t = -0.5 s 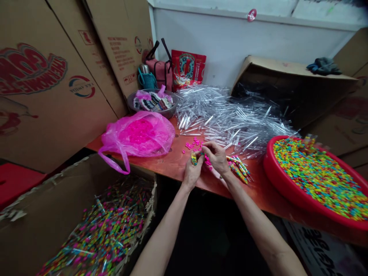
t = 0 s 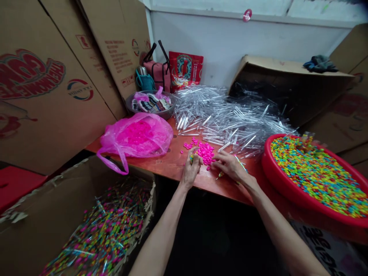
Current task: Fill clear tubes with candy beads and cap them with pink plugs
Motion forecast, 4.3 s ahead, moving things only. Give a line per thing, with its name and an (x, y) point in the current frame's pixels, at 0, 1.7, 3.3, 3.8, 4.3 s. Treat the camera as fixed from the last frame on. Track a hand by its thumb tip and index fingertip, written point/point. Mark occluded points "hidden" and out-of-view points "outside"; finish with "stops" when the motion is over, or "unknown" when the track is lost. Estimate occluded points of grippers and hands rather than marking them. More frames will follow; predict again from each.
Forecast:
right hand: (214, 163)/(212, 163) (200, 150)/(200, 148) (204, 147)/(203, 152) (204, 147)/(204, 152) (202, 151)/(202, 152)

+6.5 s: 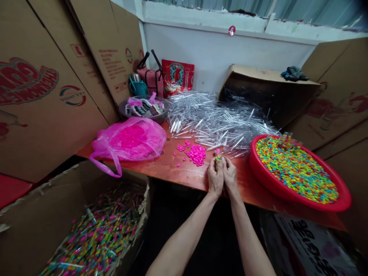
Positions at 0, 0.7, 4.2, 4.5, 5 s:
bunch of capped candy tubes: (219, 159) (75, 202) hidden hidden hidden
left hand: (221, 160)/(222, 158) (98, 183)/(66, 181) (253, 153)/(225, 102) (269, 153)/(263, 138) (284, 143)/(284, 142)
right hand: (222, 160)/(220, 157) (96, 199)/(91, 196) (273, 136)/(270, 131) (271, 138)/(269, 138) (300, 130)/(296, 127)

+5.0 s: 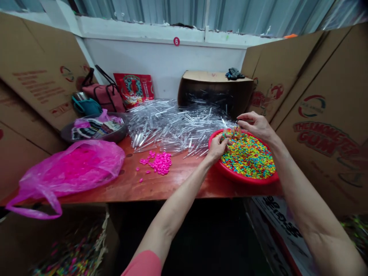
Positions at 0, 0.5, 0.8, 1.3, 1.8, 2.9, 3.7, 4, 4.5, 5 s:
left hand: (230, 137)/(231, 136) (228, 136)/(229, 134) (232, 139)/(232, 132) (232, 140)/(233, 136) (236, 141)/(235, 139) (233, 138)/(230, 137) (236, 141)/(231, 138) stops
right hand: (237, 124)/(236, 121) (231, 133)/(232, 131) (237, 129)/(238, 128) (235, 138)/(232, 134) (240, 132)/(238, 130) (239, 133)/(239, 132) (244, 136)/(244, 137) (243, 136)/(240, 137) (245, 135)/(246, 134) (240, 130)/(241, 128)

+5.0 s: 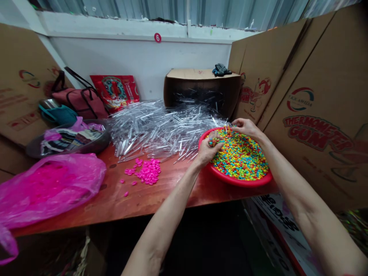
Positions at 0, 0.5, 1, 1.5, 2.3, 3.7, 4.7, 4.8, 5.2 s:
bundle of uncapped candy tubes: (214, 141) (214, 140) (216, 138) (217, 139) (185, 145) (162, 181) (162, 181) (162, 182) (157, 187)
candy-filled clear tube: hidden hidden hidden hidden (238, 128) (255, 168) (240, 180) (230, 177) (187, 179)
left hand: (227, 143)/(223, 140) (227, 144)/(222, 142) (230, 146)/(223, 140) (230, 147)/(226, 143) (199, 147)/(192, 140) (173, 182)/(168, 177) (172, 182)/(169, 179) (173, 182)/(169, 178) (169, 188)/(166, 184)
right hand: (230, 129)/(232, 127) (224, 131)/(227, 132) (219, 129)/(222, 138) (226, 126)/(229, 126) (237, 125)/(234, 122) (259, 167)/(253, 156) (242, 178)/(237, 167) (231, 176)/(227, 166) (185, 178)/(184, 174)

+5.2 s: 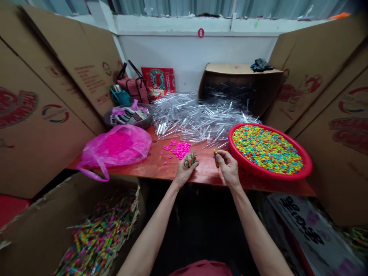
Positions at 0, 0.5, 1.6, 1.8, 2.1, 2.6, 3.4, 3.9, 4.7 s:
bundle of uncapped candy tubes: (190, 160) (184, 163) (177, 161) (177, 161) (176, 160) (175, 160) (175, 159) stops
candy-filled clear tube: (217, 158) (193, 160) hidden hidden hidden hidden hidden hidden hidden
candy tube with pink plug: hidden hidden hidden hidden hidden hidden (180, 156) (182, 155) (188, 163)
left hand: (200, 162)/(196, 160) (192, 165)/(190, 158) (185, 163)/(183, 157) (185, 163)/(183, 158) (185, 163)/(183, 160) (184, 163)/(183, 161) (184, 163)/(183, 161) (184, 162)/(183, 159) (181, 158)/(182, 161)
right hand: (216, 155)/(215, 154) (193, 161)/(192, 159) (180, 146)/(183, 150) (181, 147)/(183, 152) (181, 154)/(183, 152) (180, 154)/(182, 153) (182, 154)/(185, 151) (185, 152)/(185, 151) (190, 150)/(190, 152)

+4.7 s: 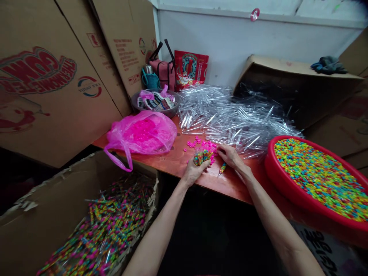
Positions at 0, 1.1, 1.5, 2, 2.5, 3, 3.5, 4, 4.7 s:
candy tube with pink plug: hidden hidden hidden hidden hidden (209, 155) (210, 156) (221, 157) hidden
left hand: (211, 160)/(209, 163) (211, 161)/(209, 157) (210, 160)/(208, 156) (210, 160)/(207, 157) (211, 160)/(208, 155) (210, 160)/(207, 156) (210, 161)/(207, 155) (210, 160)/(206, 158) (210, 160)/(208, 160)
right hand: (217, 151)/(216, 154) (213, 142)/(212, 145) (212, 147)/(211, 147) (212, 150)/(211, 147) (215, 144)/(212, 144) (212, 150)/(211, 147) (212, 151)/(212, 148) (226, 147)/(224, 145) (216, 145)/(214, 145)

